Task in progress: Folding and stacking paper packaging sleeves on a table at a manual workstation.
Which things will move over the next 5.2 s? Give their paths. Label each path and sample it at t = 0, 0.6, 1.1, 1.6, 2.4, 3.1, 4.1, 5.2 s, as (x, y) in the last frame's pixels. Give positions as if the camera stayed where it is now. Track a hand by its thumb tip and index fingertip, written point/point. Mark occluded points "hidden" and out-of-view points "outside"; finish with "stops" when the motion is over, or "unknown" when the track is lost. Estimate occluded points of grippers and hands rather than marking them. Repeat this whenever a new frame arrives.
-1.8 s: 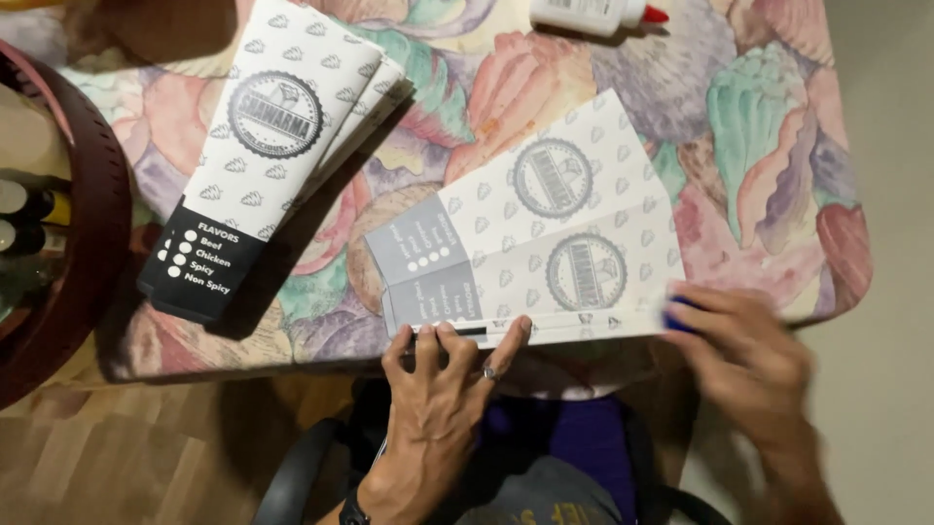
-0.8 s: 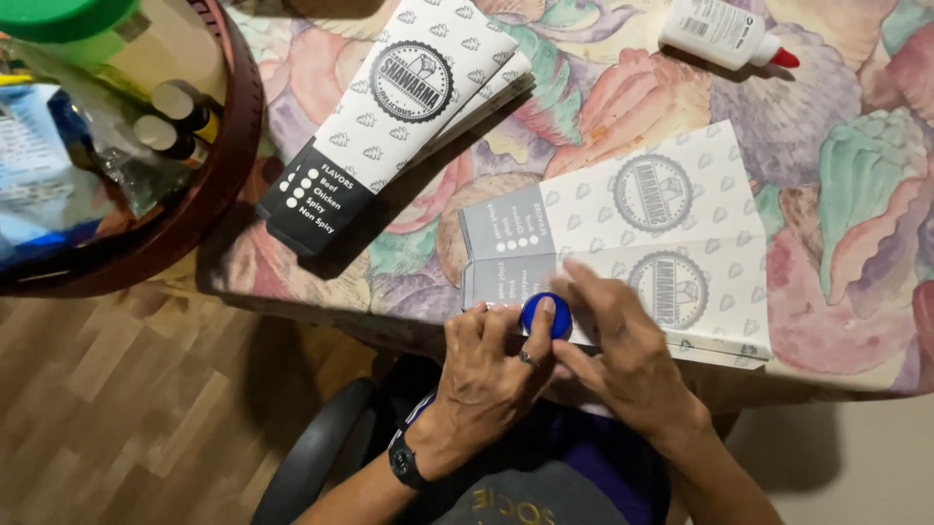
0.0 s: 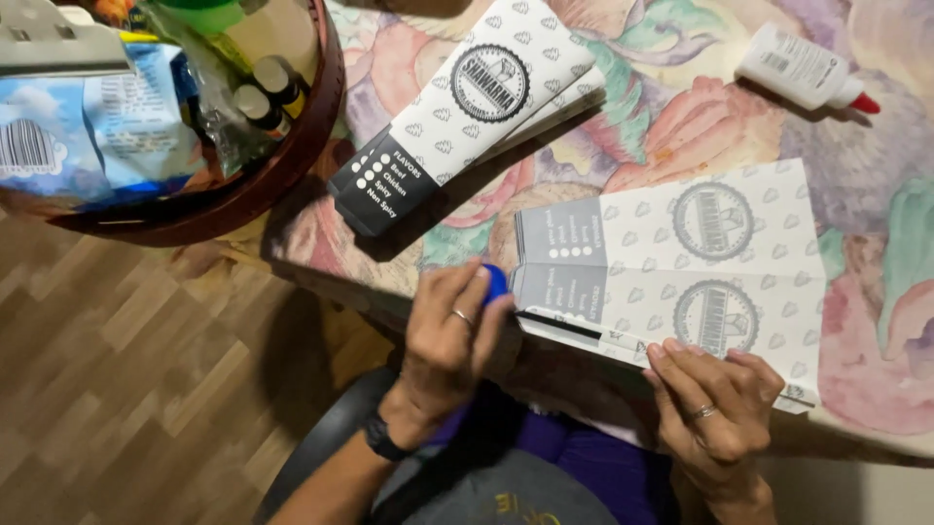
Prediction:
blue bottle cap: (492, 283) (471, 232) (465, 252) stops
printed shawarma paper sleeve: (668, 273) (667, 263) (672, 267) (673, 267) (678, 256) (665, 258) (674, 296) (677, 300)
left hand: (523, 302)/(505, 285) (489, 264)/(492, 238) (535, 310)/(507, 333) (586, 297)/(584, 298) (602, 351)/(573, 341) (617, 354)/(600, 306) (575, 310)/(568, 312) (562, 292)/(574, 291)
right hand: (652, 355)/(655, 352) (647, 357)/(650, 343) (658, 350)/(653, 336) (651, 333)/(654, 335) (669, 335)/(692, 325) (651, 185)/(650, 171) (620, 324)/(619, 318) (765, 385)/(761, 374)

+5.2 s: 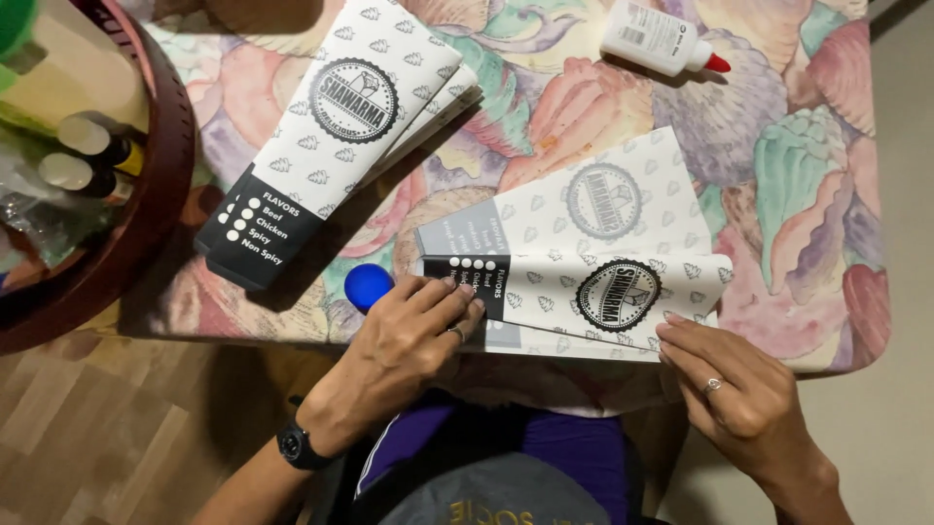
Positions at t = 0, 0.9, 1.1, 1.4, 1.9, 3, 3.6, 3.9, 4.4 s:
blue bottle cap: (368, 286) (368, 286) (368, 286) (368, 286) (368, 286) hidden (676, 277) stops
printed shawarma paper sleeve: (576, 295) (581, 296) (581, 298) (579, 298) (574, 286) (574, 302) (564, 308) (566, 316) (562, 301)
left hand: (466, 311)/(477, 308) (471, 304)/(477, 303) (489, 313)/(473, 323) (479, 317)/(497, 322) (520, 343)/(547, 305) (526, 372)/(563, 350) (484, 364)/(544, 333) (509, 371)/(550, 342) (476, 348)/(545, 324)
right hand: (670, 357)/(665, 348) (661, 353)/(664, 343) (662, 353)/(666, 345) (707, 367)/(653, 343) (674, 351)/(632, 335) (442, 305)/(413, 283) (673, 301)/(672, 274) (453, 290)/(429, 277) (667, 300)/(664, 279)

